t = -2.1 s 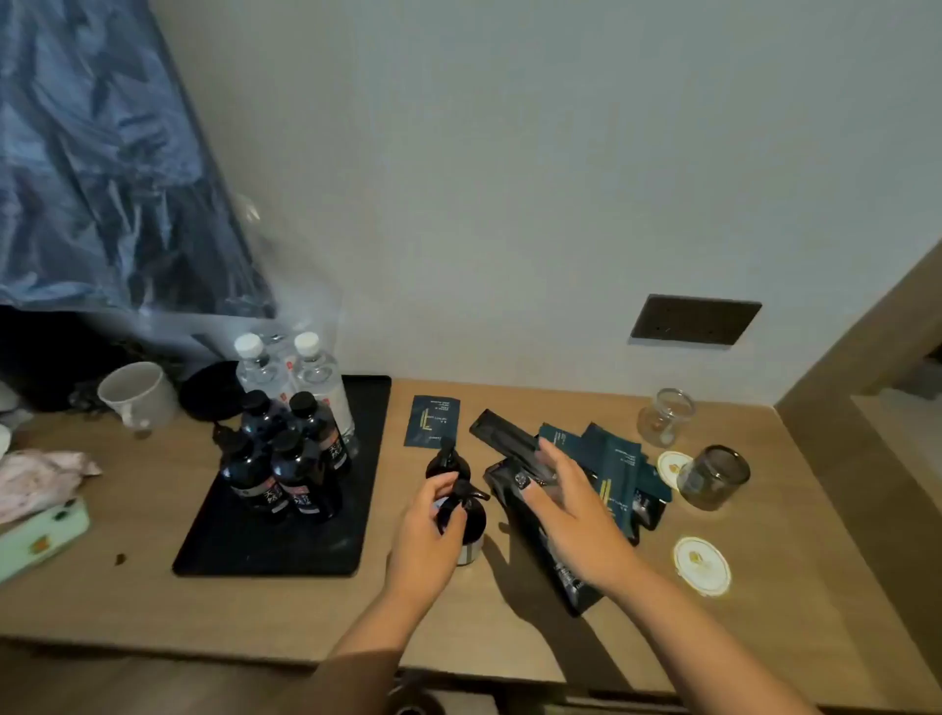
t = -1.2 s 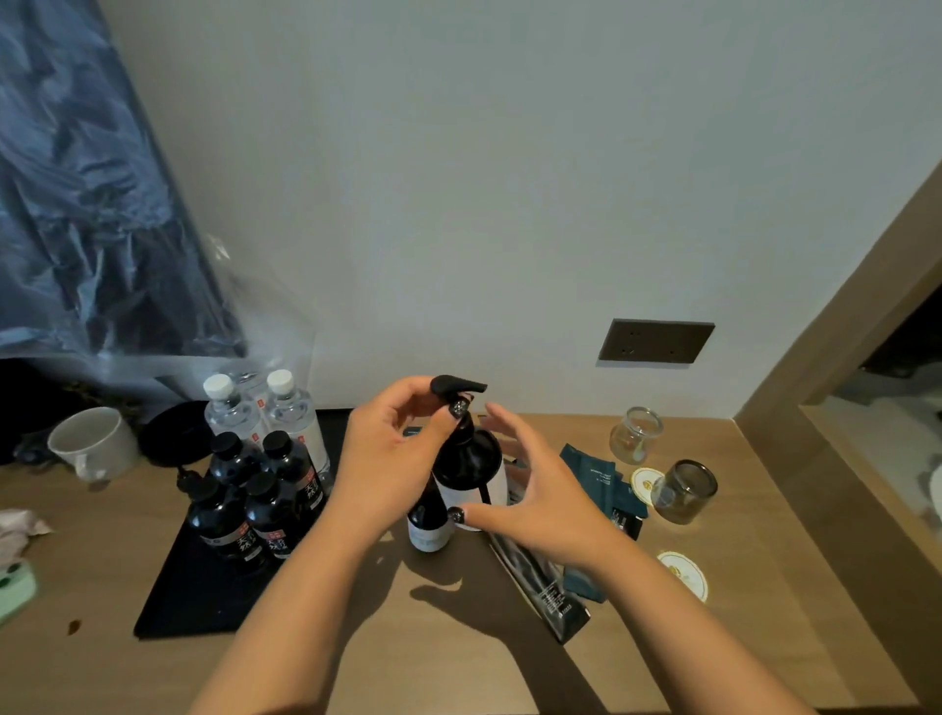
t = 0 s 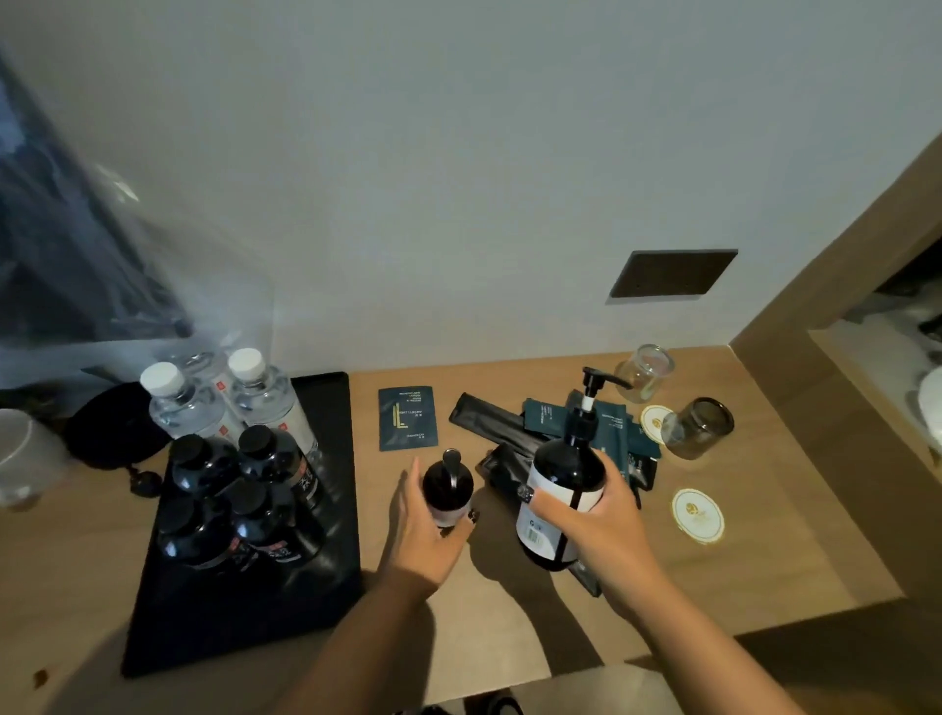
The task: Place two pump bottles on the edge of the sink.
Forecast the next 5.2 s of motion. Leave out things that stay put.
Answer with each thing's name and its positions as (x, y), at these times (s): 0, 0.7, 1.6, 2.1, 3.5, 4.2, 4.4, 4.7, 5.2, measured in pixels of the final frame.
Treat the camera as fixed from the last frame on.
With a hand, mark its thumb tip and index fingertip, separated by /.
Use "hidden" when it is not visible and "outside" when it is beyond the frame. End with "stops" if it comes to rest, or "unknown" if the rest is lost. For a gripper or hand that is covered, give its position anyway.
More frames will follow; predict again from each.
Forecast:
dark pump bottle with black-striped white label: (561, 498) (619, 530) outside outside outside outside outside outside outside
amber pump bottle with white label: (447, 494) (480, 484) outside outside outside outside outside outside (928, 329)
left hand: (472, 521)/(416, 454) (502, 502)/(468, 453) outside outside outside outside outside outside outside/(932, 314)
right hand: (526, 500)/(554, 453) (579, 519)/(634, 474) outside outside outside outside outside outside outside

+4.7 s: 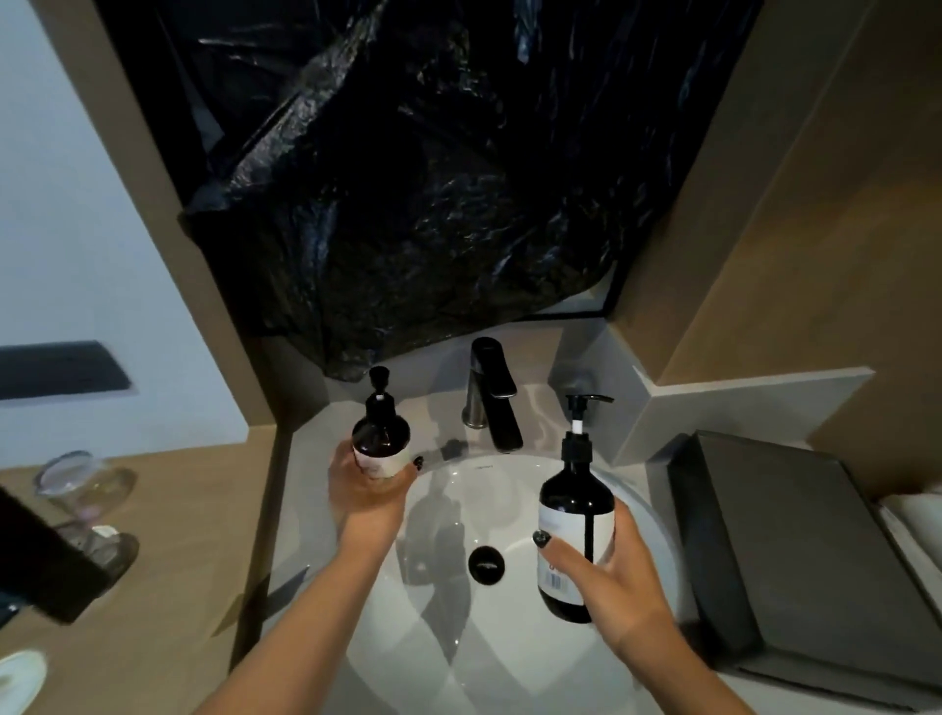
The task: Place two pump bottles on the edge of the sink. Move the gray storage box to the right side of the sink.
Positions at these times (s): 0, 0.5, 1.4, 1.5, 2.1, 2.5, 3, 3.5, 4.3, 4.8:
dark pump bottle with black-striped white label: (575, 541) (578, 494) (574, 490) (579, 479) (555, 390) (534, 375) (541, 383) (538, 391) stops
amber pump bottle with white label: (381, 445) (367, 422) (361, 405) stops
left hand: (420, 458)/(376, 436) (401, 439)/(368, 403) (395, 418)/(352, 393) (398, 423)/(351, 398) (426, 471)/(375, 425) (422, 466)/(381, 416) (433, 464)/(393, 415) (453, 460)/(413, 406) (641, 566)/(601, 486) (821, 648)/(755, 565)
right hand: (537, 541)/(569, 492) (541, 504)/(565, 453) (543, 501)/(560, 454) (547, 492)/(565, 447) (534, 413)/(557, 373) (519, 393)/(535, 362) (510, 400)/(541, 378) (540, 434)/(577, 400) (744, 552)/(763, 509) outside

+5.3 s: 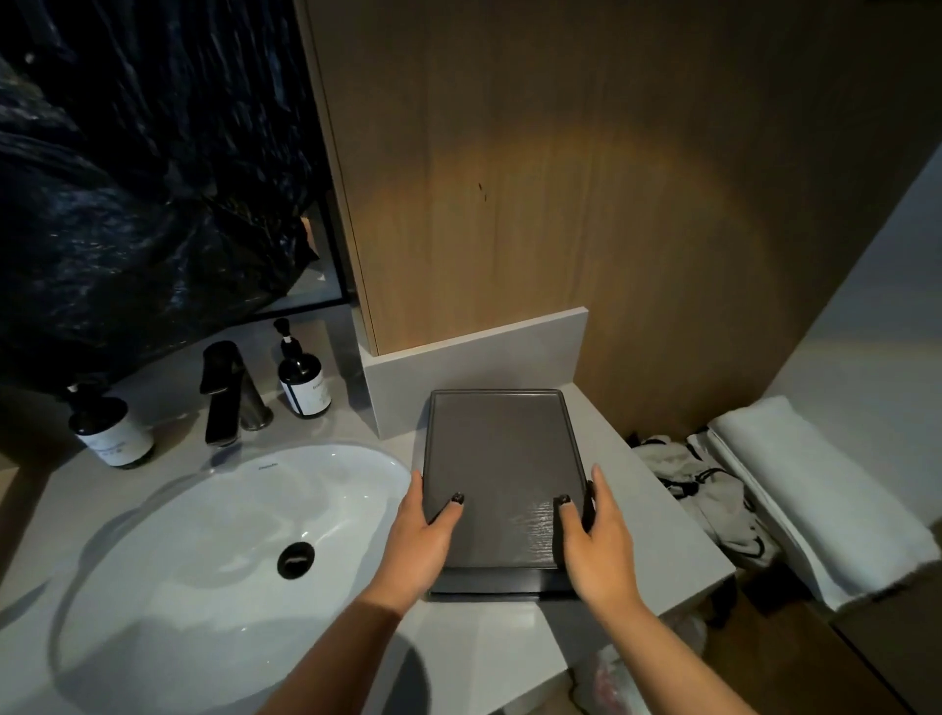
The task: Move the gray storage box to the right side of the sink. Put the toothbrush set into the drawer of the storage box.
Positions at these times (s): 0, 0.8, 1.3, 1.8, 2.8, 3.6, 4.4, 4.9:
gray storage box: (500, 486) (524, 470) (514, 461) (509, 460) (515, 424) (515, 424) hidden hidden
gray storage box drawer: (500, 585) (574, 552) (568, 534) (567, 532) hidden hidden hidden hidden
left hand: (461, 497)/(425, 459) (522, 488)/(493, 455) (515, 465)/(478, 447) (515, 466)/(475, 448) (416, 618)/(359, 542) outside outside outside
right hand: (564, 499)/(595, 462) (620, 455)/(611, 434) (610, 436)/(600, 412) (613, 437)/(603, 415) (497, 570)/(465, 472) outside outside outside

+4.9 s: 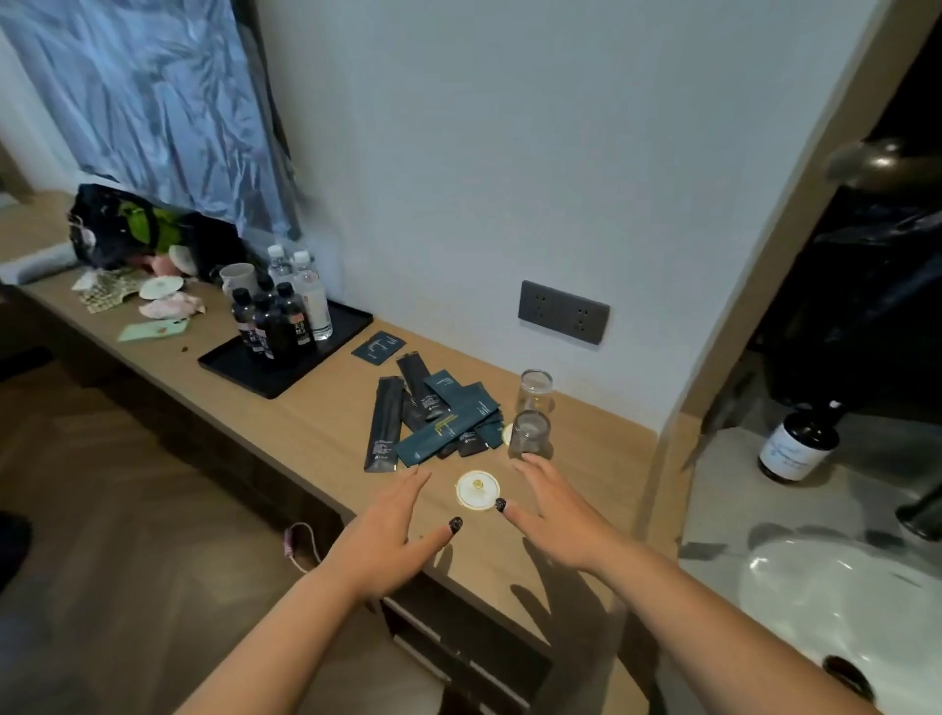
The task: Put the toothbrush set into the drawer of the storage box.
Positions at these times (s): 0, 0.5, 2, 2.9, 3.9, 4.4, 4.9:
black toothbrush packet: (384, 423) (384, 423) (369, 391) (328, 336) (360, 303) (382, 322) (415, 434)
black toothbrush packet: (421, 385) (421, 385) (421, 385) (433, 383) (428, 315) (432, 368) (479, 504)
left hand: (457, 520)/(432, 456) (352, 449)/(357, 410) (363, 393)/(365, 384) (333, 331)/(347, 332) (365, 301)/(378, 296) (387, 345)/(394, 322) (424, 456)/(436, 441)
right hand: (499, 497)/(510, 451) (400, 454)/(422, 426) (403, 376)/(424, 366) (424, 396)/(434, 372) (393, 306)/(398, 299) (404, 354)/(405, 346) (443, 493)/(450, 480)

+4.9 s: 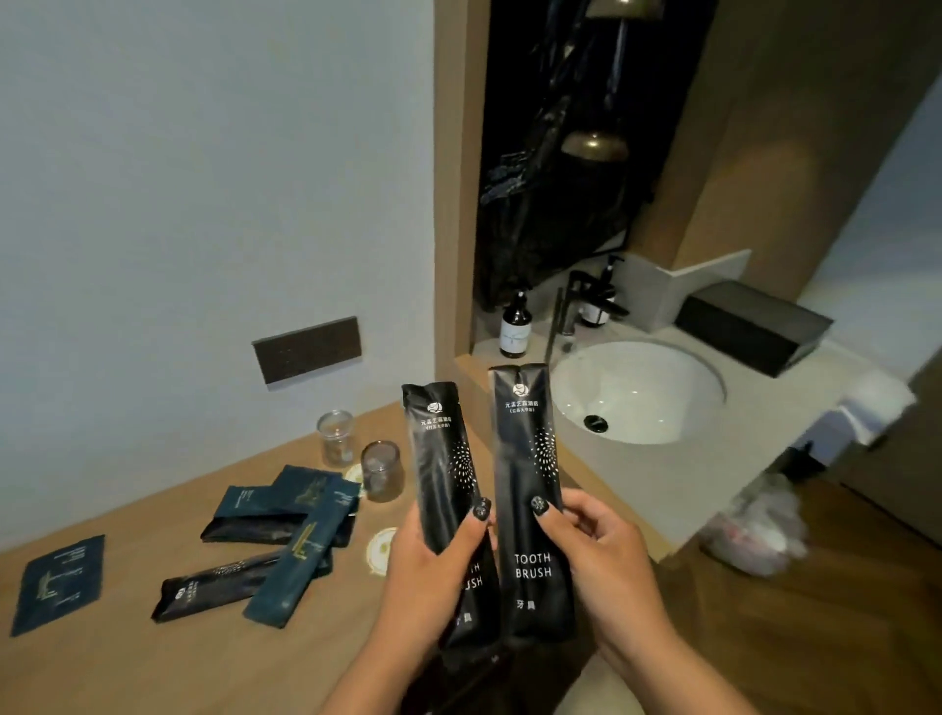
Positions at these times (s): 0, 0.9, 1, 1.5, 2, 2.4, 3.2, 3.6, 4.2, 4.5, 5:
gray storage box drawer: hidden (811, 349) (811, 349) (811, 349) (811, 349) (811, 347) (812, 344) (819, 348) (857, 366) (873, 369) (895, 352)
black toothbrush packet: (450, 513) (886, 560) (883, 539) (883, 412) (911, 404) (897, 370) (756, 332) (780, 329) (873, 361) (902, 371) (910, 361)
black toothbrush packet: (530, 501) outside outside outside outside outside (834, 304) (871, 296) outside outside outside
left hand: (489, 512)/(481, 493) (914, 622)/(930, 577) (919, 595)/(921, 557) (887, 436)/(895, 429) (915, 425)/(920, 420) (914, 389)/(920, 382) (775, 343)/(769, 341) (805, 335)/(789, 339) (896, 368)/(877, 365) (924, 376)/(902, 373) (931, 364)/(916, 361)
right hand: (536, 512)/(528, 499) outside outside outside outside outside (819, 335)/(811, 341) (823, 342)/(818, 349) (888, 371)/(872, 380) (916, 385)/(895, 395) outside/(934, 359)

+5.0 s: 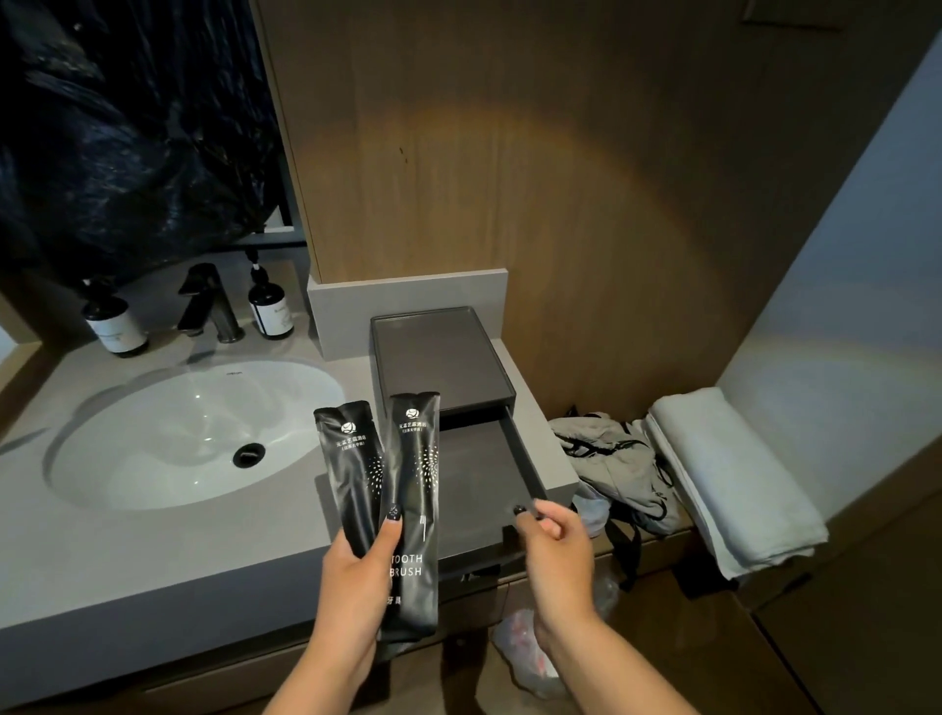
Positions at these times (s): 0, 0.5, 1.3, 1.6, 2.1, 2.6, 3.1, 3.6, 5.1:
black toothbrush packet: (358, 498) (372, 459) (329, 473) (330, 473) (317, 490) (329, 491) (394, 468) (479, 458) (466, 490)
black toothbrush packet: (414, 513) (379, 443) (442, 440) (428, 446) (409, 450) (404, 460) (383, 406) stops
left hand: (400, 514)/(401, 500) (397, 474)/(402, 470) (344, 458)/(352, 457) (345, 460)/(353, 458) (314, 467)/(344, 479) (326, 476)/(340, 483) (383, 456)/(389, 450) (409, 454)/(405, 439) (412, 477)/(401, 452)
right hand: (518, 518)/(530, 502) (445, 468)/(430, 471) (483, 468)/(475, 466) (462, 471)/(449, 456) (440, 476)/(437, 463) (437, 471)/(440, 460) (423, 457)/(418, 457) (495, 462)/(485, 450) (484, 473)/(480, 472)

